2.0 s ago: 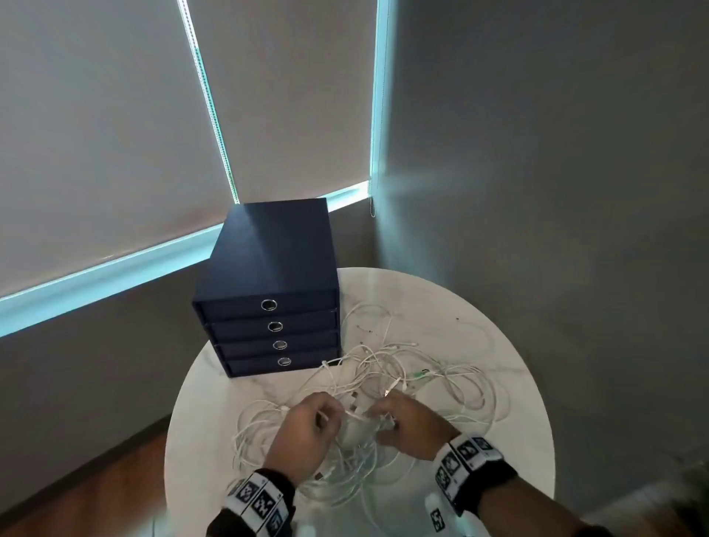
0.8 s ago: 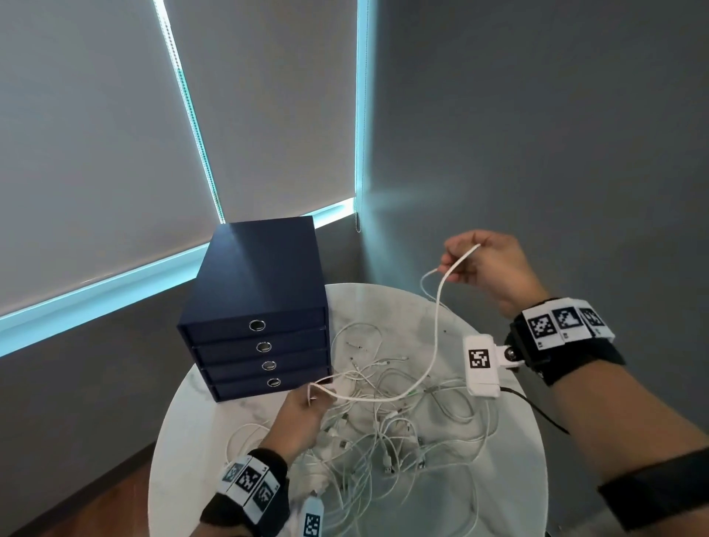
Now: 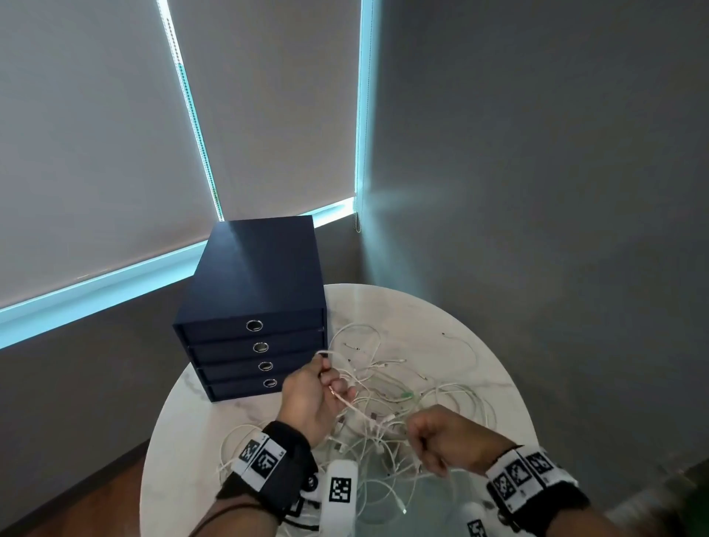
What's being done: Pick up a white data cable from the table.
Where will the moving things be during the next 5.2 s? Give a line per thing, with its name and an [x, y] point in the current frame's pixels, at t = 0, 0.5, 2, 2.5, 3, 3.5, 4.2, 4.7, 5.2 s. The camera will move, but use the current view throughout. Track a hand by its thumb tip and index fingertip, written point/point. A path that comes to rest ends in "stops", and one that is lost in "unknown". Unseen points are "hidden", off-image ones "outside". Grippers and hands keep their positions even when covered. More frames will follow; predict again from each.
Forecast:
bunch of white data cables: [366, 416] [390, 416] [398, 441] [330, 446] [321, 440] [331, 426] [277, 378] [290, 374] [351, 359]
left hand: [319, 359]/[326, 367] [263, 365]/[274, 371] [291, 374]/[301, 396] [320, 402]/[335, 418] [310, 398]/[326, 409] [326, 380]/[341, 382] [234, 351]/[234, 353] [283, 341]/[297, 351] [352, 349]/[365, 355]
right hand: [441, 455]/[418, 457] [574, 442]/[550, 434] [524, 464]/[534, 469] [411, 416]/[412, 421] [372, 345]/[372, 349] [362, 296]/[368, 304] [389, 379]/[396, 397] [427, 332]/[423, 342] [363, 287]/[355, 287]

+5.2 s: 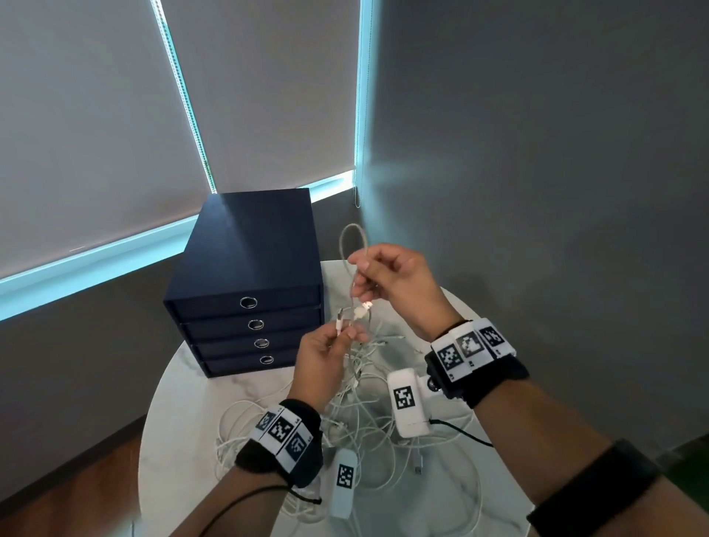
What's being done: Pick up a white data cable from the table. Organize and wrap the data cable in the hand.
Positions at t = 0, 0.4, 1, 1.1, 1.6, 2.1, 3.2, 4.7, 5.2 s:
bunch of white data cables: [348, 338] [318, 299] [329, 325] [338, 326] [295, 371] [331, 353] [351, 390] [350, 370] [350, 368]
left hand: [349, 328]/[362, 334] [317, 276]/[334, 279] [338, 313]/[352, 311] [348, 321]/[360, 320] [291, 344]/[300, 357] [313, 311]/[328, 319] [273, 330]/[288, 334] [346, 351]/[361, 364] [347, 354]/[360, 364]
right hand: [360, 263]/[353, 263] [342, 368]/[341, 371] [356, 251]/[351, 268] [357, 246]/[350, 263] [538, 286]/[538, 291] [336, 371]/[333, 374] [553, 427]/[560, 442] [413, 232]/[418, 221] [361, 347]/[361, 353]

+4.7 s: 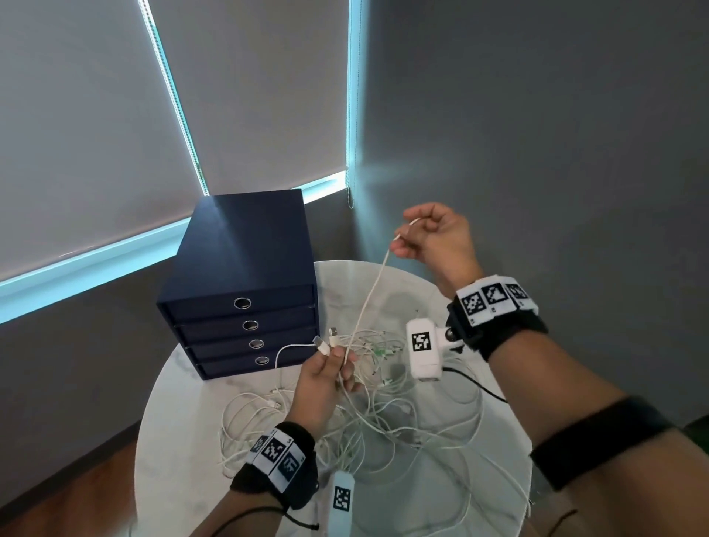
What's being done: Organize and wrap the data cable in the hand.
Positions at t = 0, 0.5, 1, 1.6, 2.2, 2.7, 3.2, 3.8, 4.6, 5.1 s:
bunch of white data cables: [345, 368] [344, 365] [333, 377] [291, 379] [345, 357] [314, 350] [330, 352] [341, 345] [311, 330] [312, 333]
left hand: [340, 349]/[356, 362] [342, 352]/[355, 362] [322, 348]/[342, 352] [274, 334]/[291, 341] [353, 333]/[346, 350] [312, 328]/[303, 352] [324, 338]/[316, 358] [355, 334]/[349, 347] [326, 296]/[332, 299] [323, 310]/[331, 313]
right hand: [404, 230]/[409, 218] [355, 344]/[356, 351] [339, 353]/[339, 367] [443, 349]/[442, 353] [356, 357]/[367, 375] [435, 320]/[432, 325] [453, 267]/[453, 276] [361, 322]/[357, 319] [371, 386]/[366, 386] [353, 256]/[348, 264]

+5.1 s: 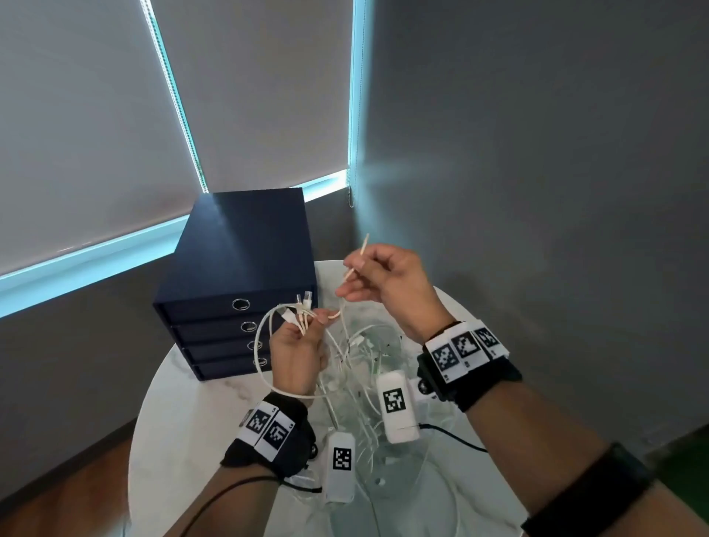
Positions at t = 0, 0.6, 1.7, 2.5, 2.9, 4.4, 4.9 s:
bunch of white data cables: [312, 338] [314, 342] [322, 348] [322, 380] [308, 380] [324, 354] [308, 352]
left hand: [323, 313]/[332, 317] [324, 322]/[333, 324] [328, 327]/[337, 326] [327, 382]/[336, 390] [309, 380]/[318, 389] [319, 329]/[326, 339] [295, 328]/[301, 338]
right hand: [356, 259]/[350, 268] [364, 311]/[360, 313] [332, 347]/[334, 345] [387, 249]/[388, 252] [499, 132]/[501, 131] [388, 368]/[379, 371] [450, 343]/[444, 346]

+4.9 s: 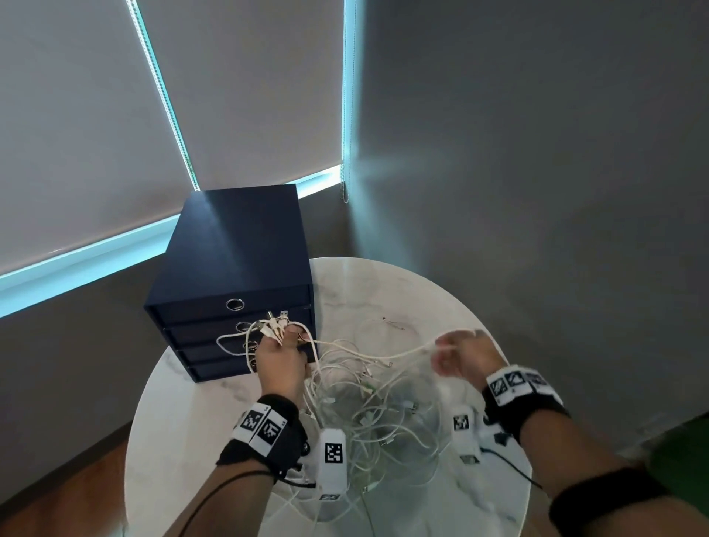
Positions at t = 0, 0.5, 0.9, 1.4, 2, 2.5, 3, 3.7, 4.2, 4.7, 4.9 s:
bunch of white data cables: [305, 352] [330, 365] [336, 367] [327, 350] [320, 382] [321, 385] [339, 364] [426, 367] [375, 413] [353, 375] [352, 378]
left hand: [291, 327]/[297, 338] [332, 350]/[338, 360] [351, 358]/[350, 362] [327, 299]/[348, 307] [317, 326]/[332, 344] [305, 327]/[315, 344] [316, 313]/[329, 328] [244, 325]/[254, 331] [276, 333]/[288, 344] [327, 327]/[341, 342] [298, 326]/[312, 336]
right hand: [448, 339]/[442, 343] [482, 245]/[487, 223] [469, 340]/[479, 337] [344, 367]/[339, 371] [559, 239]/[541, 248] [642, 222]/[633, 251] [342, 400]/[339, 390] [648, 359]/[649, 387] [521, 432]/[522, 437] [353, 410]/[353, 390] [386, 403]/[393, 420]

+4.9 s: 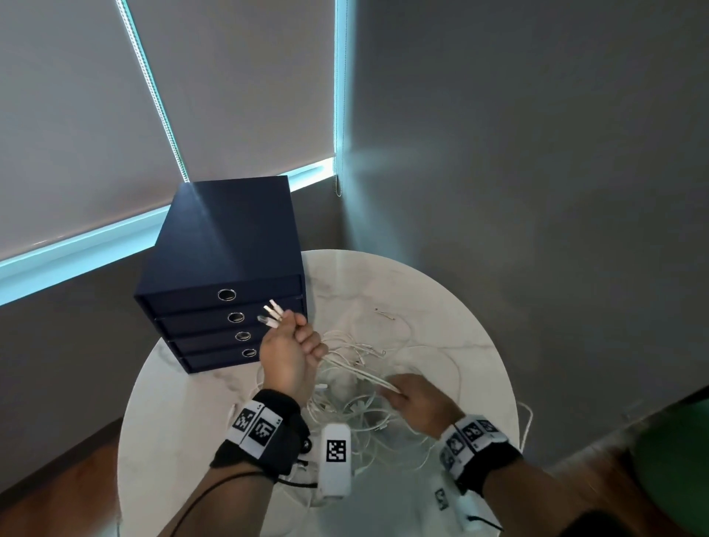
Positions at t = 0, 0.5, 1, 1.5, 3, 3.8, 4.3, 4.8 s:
bunch of white data cables: [343, 365] [313, 386] [309, 376] [309, 369] [310, 359] [328, 363] [324, 357] [329, 356]
left hand: [290, 314]/[303, 324] [304, 338]/[305, 358] [312, 351]/[312, 371] [313, 339]/[313, 358] [277, 319]/[292, 336] [327, 322]/[336, 326] [331, 326]/[337, 335] [326, 347]/[332, 358]
right hand: [377, 390]/[383, 406] [480, 443]/[500, 441] [403, 383]/[400, 391] [395, 361]/[398, 359] [355, 359]/[356, 364] [369, 278]/[357, 267] [339, 335]/[348, 358] [415, 207]/[407, 213]

